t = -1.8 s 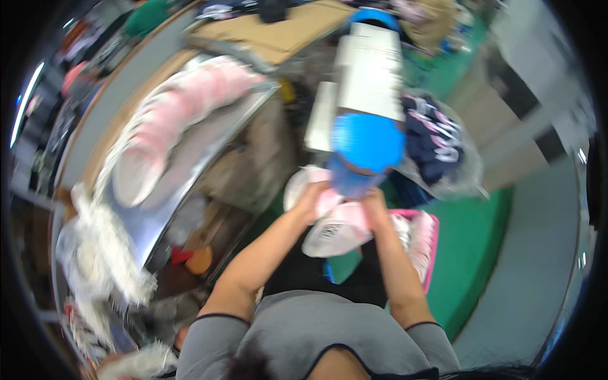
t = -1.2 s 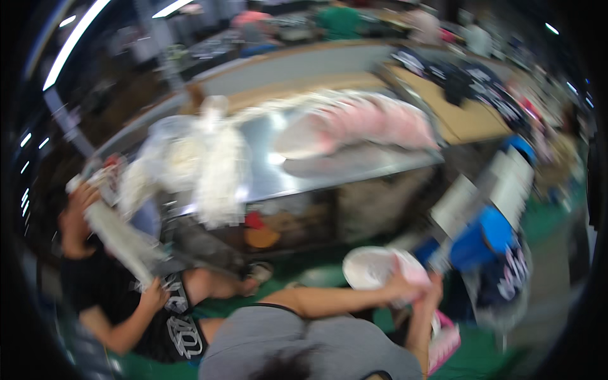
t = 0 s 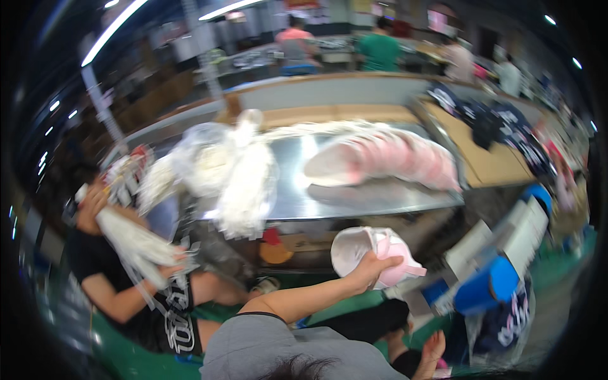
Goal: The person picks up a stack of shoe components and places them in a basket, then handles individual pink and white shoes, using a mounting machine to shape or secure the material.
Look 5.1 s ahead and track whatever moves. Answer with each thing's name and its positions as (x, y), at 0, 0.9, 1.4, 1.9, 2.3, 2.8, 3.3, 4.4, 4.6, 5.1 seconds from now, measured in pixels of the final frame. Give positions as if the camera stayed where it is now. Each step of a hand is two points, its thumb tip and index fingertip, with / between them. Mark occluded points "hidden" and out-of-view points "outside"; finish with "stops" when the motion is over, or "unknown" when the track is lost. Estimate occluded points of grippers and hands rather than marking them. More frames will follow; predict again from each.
small bunch of pink and white shoe uppers: (373, 256) (335, 168) stops
stack of pink and white shoe uppers: outside outside outside outside outside outside outside (396, 350) (404, 340) (407, 341)
left hand: (401, 259)/(400, 253) (362, 221)/(358, 209) (410, 361)/(415, 360) (443, 363)/(446, 352) (430, 373)/(435, 367) outside/(437, 377) outside (411, 317)/(409, 320) (410, 348)/(390, 349) (403, 356)/(397, 354)
right hand: (442, 329)/(439, 327) (414, 368)/(409, 370) outside outside outside outside outside (393, 358)/(392, 374) (392, 342)/(387, 361) (414, 353)/(420, 346)

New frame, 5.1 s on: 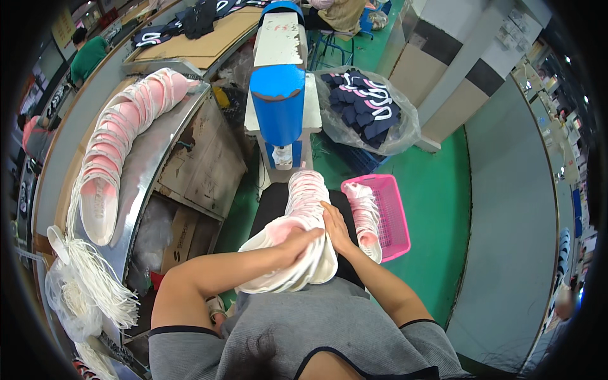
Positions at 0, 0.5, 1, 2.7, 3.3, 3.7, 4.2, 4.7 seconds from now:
stack of pink and white shoe uppers: (308, 214) (318, 224) (318, 224) (318, 224) (318, 224) (318, 224) (318, 224) (322, 221)
small bunch of pink and white shoe uppers: (280, 256) (241, 215) (218, 208) (241, 180) (263, 184) (243, 200) (242, 167) (191, 197)
left hand: (320, 227)/(318, 229) (271, 224)/(270, 204) (215, 196)/(221, 196) (260, 172)/(257, 166) (239, 153)/(242, 153) (275, 189)/(271, 179) (264, 157)/(263, 151) (210, 178)/(204, 173)
right hand: (327, 212)/(323, 203) (289, 179)/(286, 182) (273, 175)/(274, 173) (272, 174)/(280, 167) (303, 152)/(301, 161) (284, 160)/(282, 168) (291, 156)/(292, 159) (320, 201)/(323, 188)

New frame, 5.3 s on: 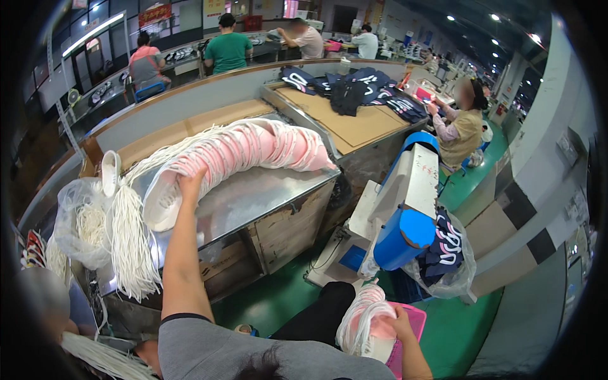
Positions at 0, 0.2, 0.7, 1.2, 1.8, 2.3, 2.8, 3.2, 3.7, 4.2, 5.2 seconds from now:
small bunch of pink and white shoe uppers: hidden (379, 319) (327, 300) (339, 279) (360, 288) (336, 296) (347, 258) (325, 261) (156, 222) (160, 211) (160, 211)
left hand: (204, 170)/(188, 161) (198, 193)/(182, 185) (352, 285)/(360, 292) (348, 270)/(344, 272) (356, 253)/(358, 256) (346, 293)/(345, 288) (355, 260)/(356, 257) (333, 246)/(334, 244) (172, 189)/(166, 186) (256, 248)/(250, 236) (324, 285)/(333, 290)
right hand: (381, 317)/(386, 310) (396, 303)/(405, 297) (366, 299)/(378, 287) (354, 279)/(361, 276) (374, 265)/(372, 268) (364, 282)/(359, 285) (371, 268)/(370, 272) (372, 296)/(380, 286) (365, 322)/(379, 302) (386, 315)/(392, 300) (374, 290)/(375, 285)

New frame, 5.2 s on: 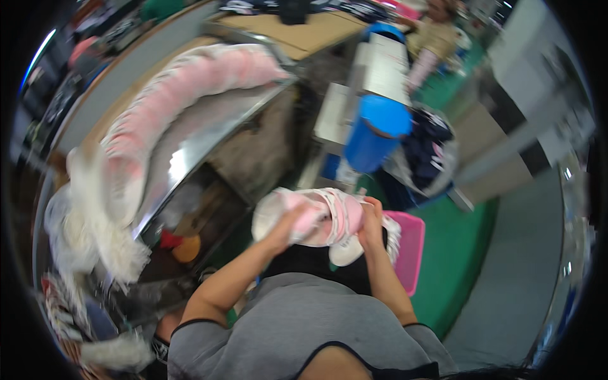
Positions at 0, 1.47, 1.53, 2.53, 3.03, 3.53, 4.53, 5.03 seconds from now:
stack of pink and white shoe uppers: (348, 247) (348, 247) (348, 247) (348, 247) (348, 247) (348, 247) (350, 231) (356, 230)
small bunch of pink and white shoe uppers: (304, 218) (308, 218) (310, 214) (319, 173) (121, 212) (122, 175) stops
pink and white shoe upper: hidden hidden hidden (337, 209) (338, 210) (328, 203) (314, 164) (145, 225)
left hand: (305, 204)/(318, 209) (329, 221)/(328, 218) (330, 217)/(329, 211) (320, 156)/(323, 157) (128, 170)/(121, 168) (204, 179)/(208, 173) (317, 154)/(319, 155) (161, 192)/(158, 184)
right hand: (364, 205)/(365, 199) (357, 201)/(351, 200) (356, 198)/(351, 196) (364, 179)/(360, 175) (370, 204)/(369, 196) (351, 202)/(350, 204) (368, 199)/(376, 189) (364, 215)/(369, 197)

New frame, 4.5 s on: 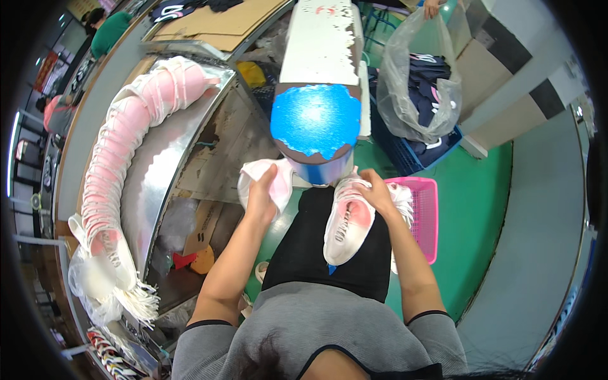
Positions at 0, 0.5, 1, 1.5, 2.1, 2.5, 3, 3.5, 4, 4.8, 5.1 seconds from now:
stack of pink and white shoe uppers: (349, 218) (359, 209) (371, 233) (333, 243) (334, 228) (320, 225) (310, 223) (305, 209) (339, 209) (307, 217) (263, 202)
pink and white shoe upper: (265, 187) (141, 292) (115, 267) (109, 268) stops
left hand: (272, 166)/(277, 163) (140, 261)/(137, 251) (110, 224)/(104, 227) (336, 220)/(343, 238) (362, 244)/(367, 236) (343, 249)/(348, 238) (295, 200)/(303, 194) (300, 180)/(306, 173) (269, 196)/(278, 194) (320, 228)/(319, 206) (294, 203)/(293, 192)
right hand: (355, 187)/(363, 172) (360, 195)/(362, 175) (371, 216)/(373, 195) (353, 202)/(357, 203) (395, 212)/(390, 211) (381, 214)/(380, 216) (336, 204)/(347, 188) (323, 183)/(326, 179) (388, 170)/(383, 176) (364, 182)/(360, 185) (326, 202)/(333, 195)

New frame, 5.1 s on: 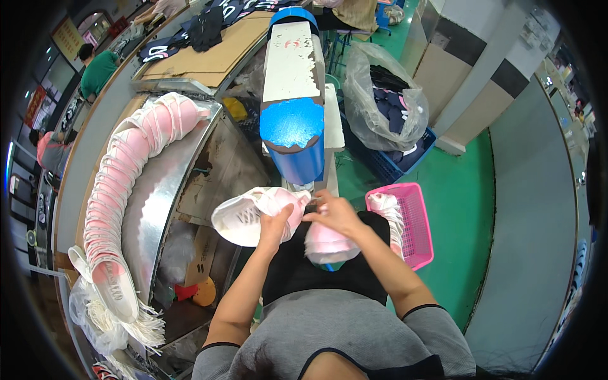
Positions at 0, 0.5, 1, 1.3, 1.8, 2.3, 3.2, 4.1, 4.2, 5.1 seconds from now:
stack of pink and white shoe uppers: (260, 216) (267, 202) (285, 239) (258, 232) (255, 197) (259, 210) (156, 151) (156, 144) stops
pink and white shoe upper: (332, 240) (318, 223) (323, 225) (339, 217) (311, 221) (317, 225) (334, 234) (332, 206) (327, 207) (270, 191)
left hand: (288, 208)/(286, 200) (287, 184)/(291, 177) (310, 232)/(306, 223) (290, 218)/(285, 209) (284, 188)/(283, 180) (256, 179)/(259, 176) (178, 125)/(174, 129) (214, 172)/(217, 171) (239, 189)/(247, 187) (286, 188)/(288, 183)
right hand: (316, 204)/(321, 199) (316, 183)/(309, 188) (341, 190)/(333, 197) (349, 188)/(348, 185) (312, 185)/(310, 187) (329, 175)/(326, 185) (360, 198)/(358, 202) (355, 195)/(357, 195) (352, 195)/(355, 196) (308, 189)/(308, 191)

